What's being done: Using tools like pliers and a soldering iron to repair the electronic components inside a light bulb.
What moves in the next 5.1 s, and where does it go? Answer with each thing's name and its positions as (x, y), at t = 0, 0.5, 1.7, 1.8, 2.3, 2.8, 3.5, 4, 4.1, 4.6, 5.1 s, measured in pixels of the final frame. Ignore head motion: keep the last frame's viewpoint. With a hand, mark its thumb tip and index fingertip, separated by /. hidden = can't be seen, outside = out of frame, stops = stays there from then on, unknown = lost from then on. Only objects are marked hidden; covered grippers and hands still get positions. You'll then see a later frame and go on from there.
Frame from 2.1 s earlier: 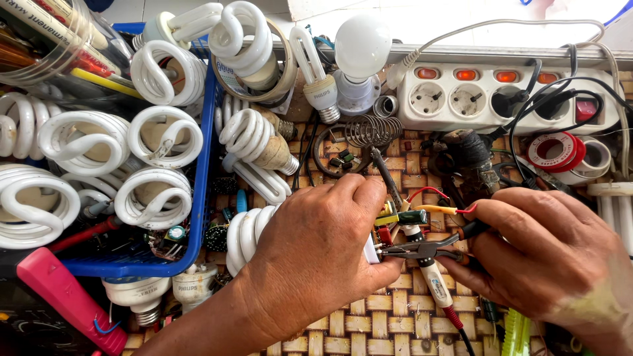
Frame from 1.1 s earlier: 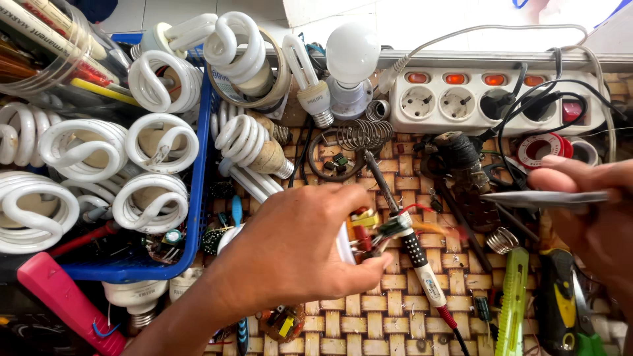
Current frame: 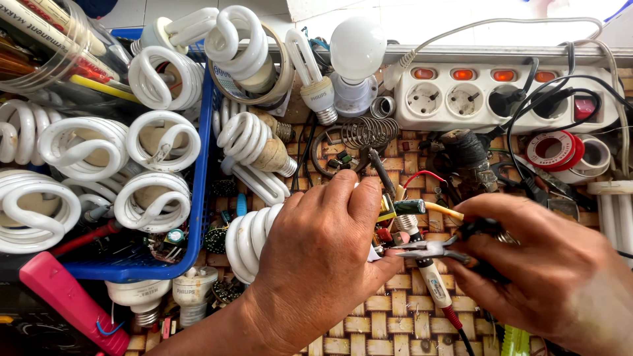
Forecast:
opened spiral bulb with exposed circuit board: (374, 243) (376, 241) (377, 236) (375, 237) (372, 236) (372, 235) (367, 245) (369, 250) (352, 246) (356, 227) (358, 229)
black-handled needle-nose pliers: (442, 248) (435, 248) (426, 244) (428, 244) (425, 241) (423, 241) (438, 246) (448, 252) (499, 227) (452, 243) (429, 239)
left hand: (402, 251)/(370, 207) (399, 257)/(369, 198) (392, 261)/(369, 189) (393, 258)/(366, 199) (393, 258)/(364, 202) (389, 254)/(364, 202) (392, 260)/(368, 213) (404, 274)/(374, 234) (395, 266)/(370, 223) (399, 243)/(365, 195) (393, 245)/(366, 195)
right hand: (450, 262)/(456, 247) (442, 270)/(451, 253) (431, 257)/(456, 256) (430, 253)/(461, 254) (429, 249)/(454, 246) (427, 250)/(453, 245) (446, 236)/(454, 221) (445, 214)/(460, 199) (507, 201)/(503, 192) (451, 251)/(452, 224) (427, 252)/(431, 235)

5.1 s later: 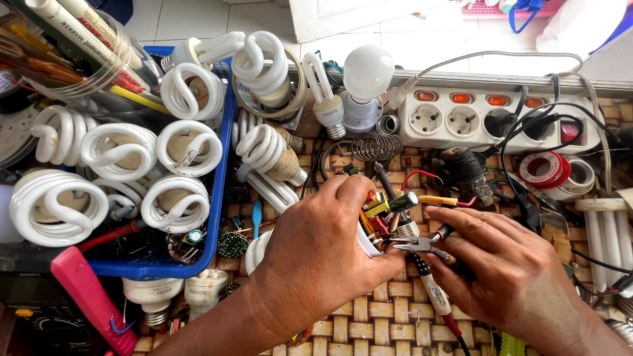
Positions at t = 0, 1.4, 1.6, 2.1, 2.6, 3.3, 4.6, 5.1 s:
opened spiral bulb with exposed circuit board: (365, 233) (373, 239) (372, 240) (379, 241) (376, 240) (374, 241) (399, 243) (393, 248)
black-handled needle-nose pliers: (430, 245) (419, 226) (418, 218) (418, 222) (414, 221) (411, 246) (455, 169) (442, 168)
left hand: (398, 249)/(373, 202) (407, 251)/(366, 216) (404, 248)/(371, 213) (414, 254)/(368, 217) (411, 244)/(371, 214) (417, 262)/(366, 215) (417, 298)/(403, 184) (434, 316)/(399, 195)
right hand: (429, 257)/(432, 242) (406, 240)/(420, 246) (407, 244)/(424, 240) (407, 245)/(420, 245) (409, 243)/(418, 236) (401, 266)/(410, 248) (447, 209)/(420, 195) (449, 215)/(413, 197)

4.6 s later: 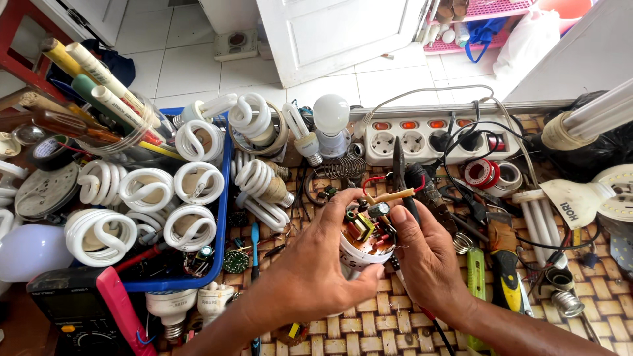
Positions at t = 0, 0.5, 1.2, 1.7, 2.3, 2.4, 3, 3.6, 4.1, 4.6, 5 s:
opened spiral bulb with exposed circuit board: (364, 237) (361, 242) (351, 248) (353, 252) (345, 242) (347, 243) (343, 242) (348, 246) stops
black-handled needle-nose pliers: (400, 178) (392, 178) (416, 227) (387, 201) (434, 180) (409, 187) (400, 218) (384, 228) (383, 232) (384, 239) (385, 241)
left hand: (377, 274)/(361, 192) (390, 285)/(360, 201) (390, 285)/(352, 221) (389, 279)/(357, 226) (387, 277)/(357, 210) (389, 277)/(358, 212) (379, 263)/(347, 197) (372, 251)/(350, 195) (371, 251)/(350, 206) stops
right hand: (397, 208)/(379, 201) (401, 213)/(375, 204) (405, 242)/(426, 234) (374, 233)/(387, 210) (423, 244)/(420, 191) (403, 228)/(398, 199) (406, 236)/(413, 220) (392, 243)/(399, 228) (391, 248)/(397, 229) (394, 254)/(398, 242) (397, 255)/(403, 251)

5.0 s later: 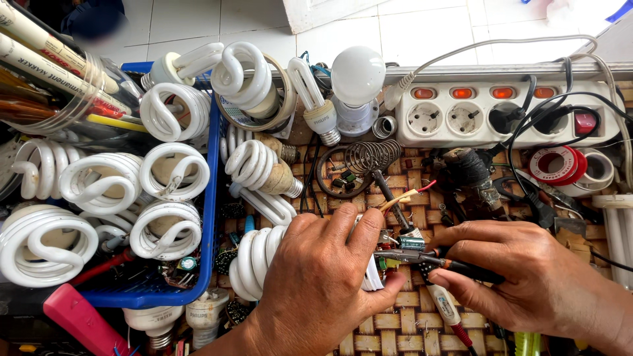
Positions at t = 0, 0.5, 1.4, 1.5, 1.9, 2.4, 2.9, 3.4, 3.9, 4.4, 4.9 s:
left hand: (402, 277)/(378, 218) (404, 282)/(382, 217) (402, 287)/(382, 216) (403, 288)/(381, 217) (403, 287)/(380, 220) (403, 293)/(385, 223) (395, 300)/(384, 227) (399, 299)/(373, 252) stops
right hand: (438, 281)/(443, 271) (442, 281)/(443, 267) (442, 283)/(441, 269) (441, 282)/(442, 267) (441, 284)/(443, 268) (440, 280)/(452, 263) (442, 275)/(448, 243) (430, 278)/(433, 250) stops

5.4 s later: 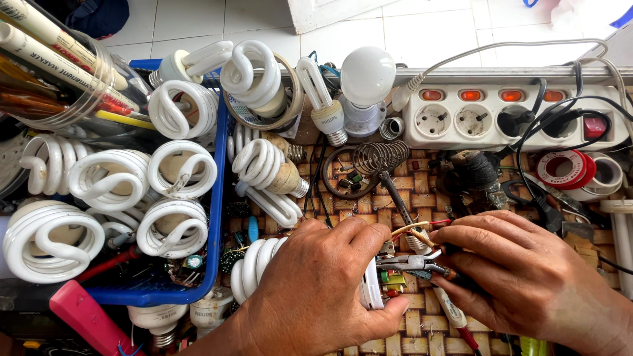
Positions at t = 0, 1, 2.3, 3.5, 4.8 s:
opened spiral bulb with exposed circuit board: (371, 279) (369, 278) (367, 278) (346, 282) (370, 286)
black-handled needle-nose pliers: (423, 262) (423, 262) (423, 262) (567, 207) (420, 264)
left hand: (405, 303)/(381, 251) (404, 305)/(381, 246) (402, 307)/(377, 253) (382, 315)/(350, 270) (405, 305)/(369, 260)
right hand: (435, 281)/(439, 257) (434, 279)/(439, 258) (431, 281)/(438, 255) (553, 201)/(556, 215) (429, 283)/(436, 255)

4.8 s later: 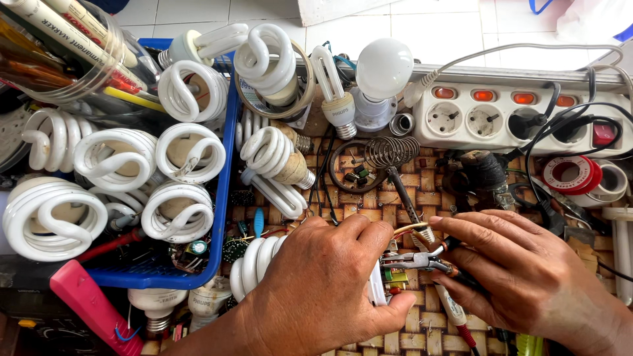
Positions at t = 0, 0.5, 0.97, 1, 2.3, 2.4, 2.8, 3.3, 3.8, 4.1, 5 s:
left hand: (412, 300)/(378, 253) (408, 300)/(377, 253) (403, 310)/(373, 263) (403, 311)/(373, 265) (411, 287)/(380, 233) (411, 288)/(386, 228) (410, 286)/(384, 220) (410, 286)/(386, 222) (411, 285)/(385, 226) (411, 284)/(384, 227) (407, 281)/(382, 233)
right hand: (436, 279)/(444, 252) (444, 270)/(452, 246) (459, 258)/(449, 223) (461, 255)/(449, 222) (439, 267)/(447, 247) (434, 271)/(442, 252) (427, 276)/(432, 255) (430, 276)/(434, 257) (433, 277)/(435, 257) (430, 279)/(434, 260) (429, 274)/(450, 269)

